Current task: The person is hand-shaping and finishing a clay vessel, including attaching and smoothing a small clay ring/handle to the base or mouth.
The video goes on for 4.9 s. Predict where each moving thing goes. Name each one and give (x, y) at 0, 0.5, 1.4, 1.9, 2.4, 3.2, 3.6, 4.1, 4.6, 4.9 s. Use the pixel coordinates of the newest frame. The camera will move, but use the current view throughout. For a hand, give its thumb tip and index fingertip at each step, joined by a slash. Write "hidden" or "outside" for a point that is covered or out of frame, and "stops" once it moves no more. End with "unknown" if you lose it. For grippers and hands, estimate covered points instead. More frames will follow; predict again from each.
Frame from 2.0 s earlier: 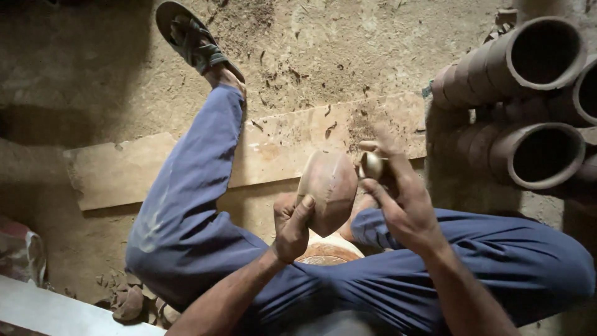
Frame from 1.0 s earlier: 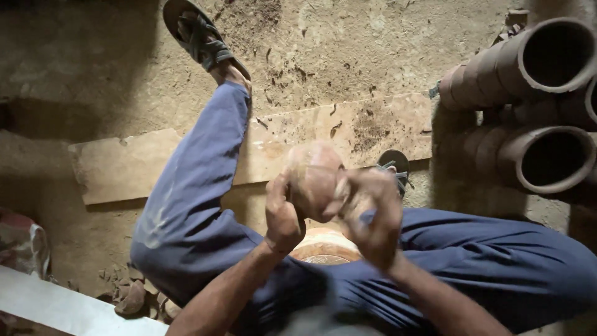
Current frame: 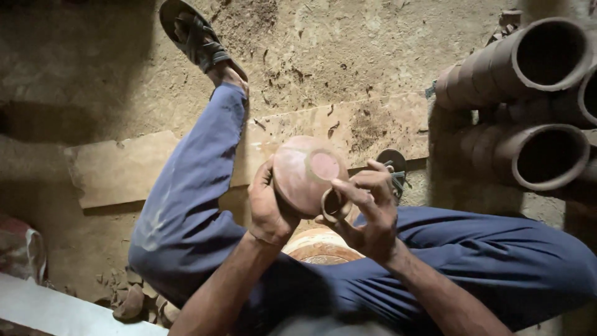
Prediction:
round clay pot: (309, 175) (302, 177) (305, 173) (305, 174) (311, 177) (379, 211) outside (473, 309) (486, 249) (500, 267)
small ring-shaped scraping tool: (334, 203) (331, 205) (336, 201) (337, 199) (359, 185) (391, 154) outside (471, 303) (459, 263) hidden
left hand: (271, 157)/(299, 146) (263, 157)/(289, 147) (265, 162)/(291, 148) (264, 165)/(291, 150) (300, 187)/(290, 165) (365, 249)/(357, 247) outside outside (298, 236)/(307, 219) (369, 244)/(372, 231)
right hand: (319, 218)/(340, 180) (317, 216)/(334, 184) (308, 225)/(342, 192) (319, 220)/(345, 192) (331, 205)/(368, 174) (401, 172)/(367, 170) outside/(523, 313) (456, 295)/(468, 296) (462, 252)/(469, 259) (481, 266)/(487, 278)

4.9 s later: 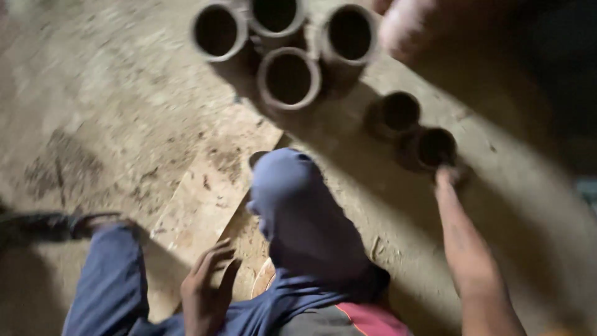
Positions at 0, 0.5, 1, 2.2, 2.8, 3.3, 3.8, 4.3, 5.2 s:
round clay pot: (435, 149) (441, 142) (421, 145) (363, 205) stops
small ring-shaped scraping tool: hidden hidden hidden hidden (310, 143) (220, 228) (253, 183) (214, 209) (212, 212)
round clay pot: (288, 79) (288, 79) (288, 79) (288, 79) (307, 127) (216, 233) (225, 217) (230, 221) (231, 225)
left hand: (234, 259)/(226, 250) (264, 230)/(257, 220) (267, 239)/(259, 229) (217, 176)/(203, 153) (219, 231)/(198, 230) (218, 220)/(238, 222) (224, 223)/(215, 214) stops
right hand: (446, 156)/(465, 158) (434, 119)/(457, 113) (451, 124)/(477, 117) unknown

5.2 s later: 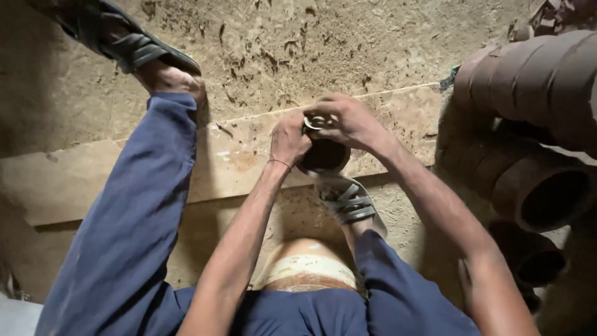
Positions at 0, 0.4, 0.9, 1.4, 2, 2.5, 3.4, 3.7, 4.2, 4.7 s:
small ring-shaped scraping tool: (318, 120) (358, 147) (333, 122) (357, 131) (352, 151) (325, 124) (346, 124) (350, 172) (411, 201) (550, 268)
round clay pot: (323, 151) (328, 137) (323, 147) (325, 151) (322, 144) (321, 151) (325, 145) (331, 125) (337, 96) (354, 221)
left hand: (307, 129)/(308, 111) (303, 140)/(292, 128) (306, 129)/(309, 110) (299, 147)/(292, 129) (299, 138)/(306, 112) (305, 133)/(311, 114) (303, 135)/(312, 111) (309, 133)/(297, 118) (341, 121)/(338, 117) (313, 267)/(325, 250)
right hand: (319, 133)/(312, 110) (344, 155)/(361, 133) (325, 140)/(324, 115) (343, 137)/(361, 111) (337, 159)/(351, 134) (319, 138)/(317, 112) (332, 141)/(336, 118) (347, 178)/(358, 157) (420, 194)/(416, 175) (445, 235)/(415, 218)

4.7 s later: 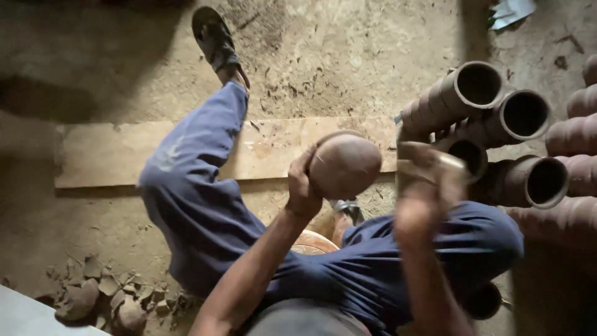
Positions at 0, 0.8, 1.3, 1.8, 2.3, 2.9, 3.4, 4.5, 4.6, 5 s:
small ring-shaped scraping tool: (446, 165) (328, 170) (326, 174) (330, 173) (328, 174) (332, 179) (336, 183) (339, 184) (346, 183) (330, 164)
round clay pot: (344, 165) (315, 188) (314, 186) (315, 186) (314, 184) (315, 175) (312, 173) (320, 182) (316, 176) (337, 188)
left hand: (326, 156)/(330, 161) (313, 167)/(317, 173) (310, 166)/(311, 181) (310, 166)/(310, 182) (310, 165)/(310, 181) (307, 160)/(309, 169) (299, 157)/(299, 176) (295, 161)/(308, 168) (291, 155)/(305, 163) (319, 183)/(308, 194)
right hand: (395, 162)/(378, 156) (318, 178)/(330, 153) (316, 184)/(326, 157) (317, 180)/(326, 159) (315, 182)/(327, 159) (321, 183)/(329, 162) (317, 187)/(329, 163) (321, 188)/(332, 167) (333, 178)/(340, 167) (343, 164)/(331, 166)

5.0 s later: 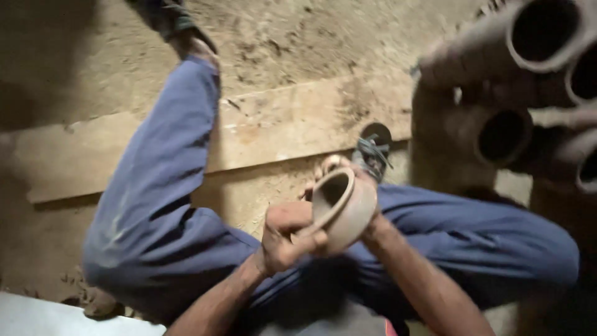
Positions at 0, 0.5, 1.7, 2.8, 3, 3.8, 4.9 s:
small ring-shaped scraping tool: (334, 163) (375, 147) (338, 214) (339, 219) (337, 218) hidden (329, 191)
round clay pot: (342, 210) (342, 203) (322, 205) (318, 210) (317, 210) (335, 205) (301, 183)
left hand: (318, 221)/(305, 229) (329, 202)/(320, 219) (313, 195)/(313, 216) (299, 181)/(307, 211) (300, 182)/(313, 209) (326, 225)/(307, 231) (276, 180)/(297, 173)
right hand: (350, 163)/(334, 167) (379, 151)/(370, 148) (323, 224)/(335, 195) (313, 219)/(338, 193) (313, 218)/(338, 193) (348, 170)/(333, 165) (313, 202)/(332, 165)

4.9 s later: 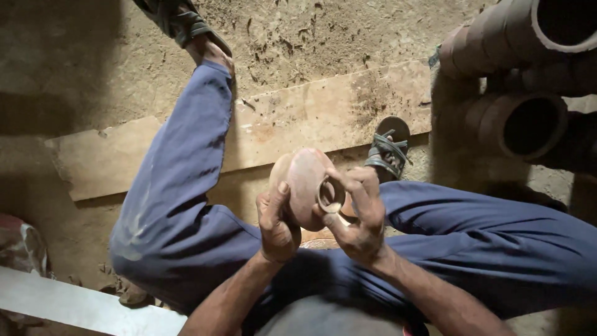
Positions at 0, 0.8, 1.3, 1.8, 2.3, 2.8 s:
small ring-shaped scraping tool: (331, 195) (344, 198) (347, 207) (347, 234) (338, 208) (357, 192)
round clay pot: (305, 189) (312, 202) (311, 207) (306, 200) (297, 190) (298, 188)
left hand: (280, 186)/(301, 179) (265, 188)/(295, 176) (268, 196)/(295, 182) (254, 192)/(286, 178) (247, 193)/(279, 172) (263, 202)/(289, 182)
right hand: (316, 207)/(332, 169) (345, 206)/(347, 166) (342, 223)/(345, 180) (335, 236)/(344, 196) (315, 221)/(340, 183) (332, 211)/(358, 174)

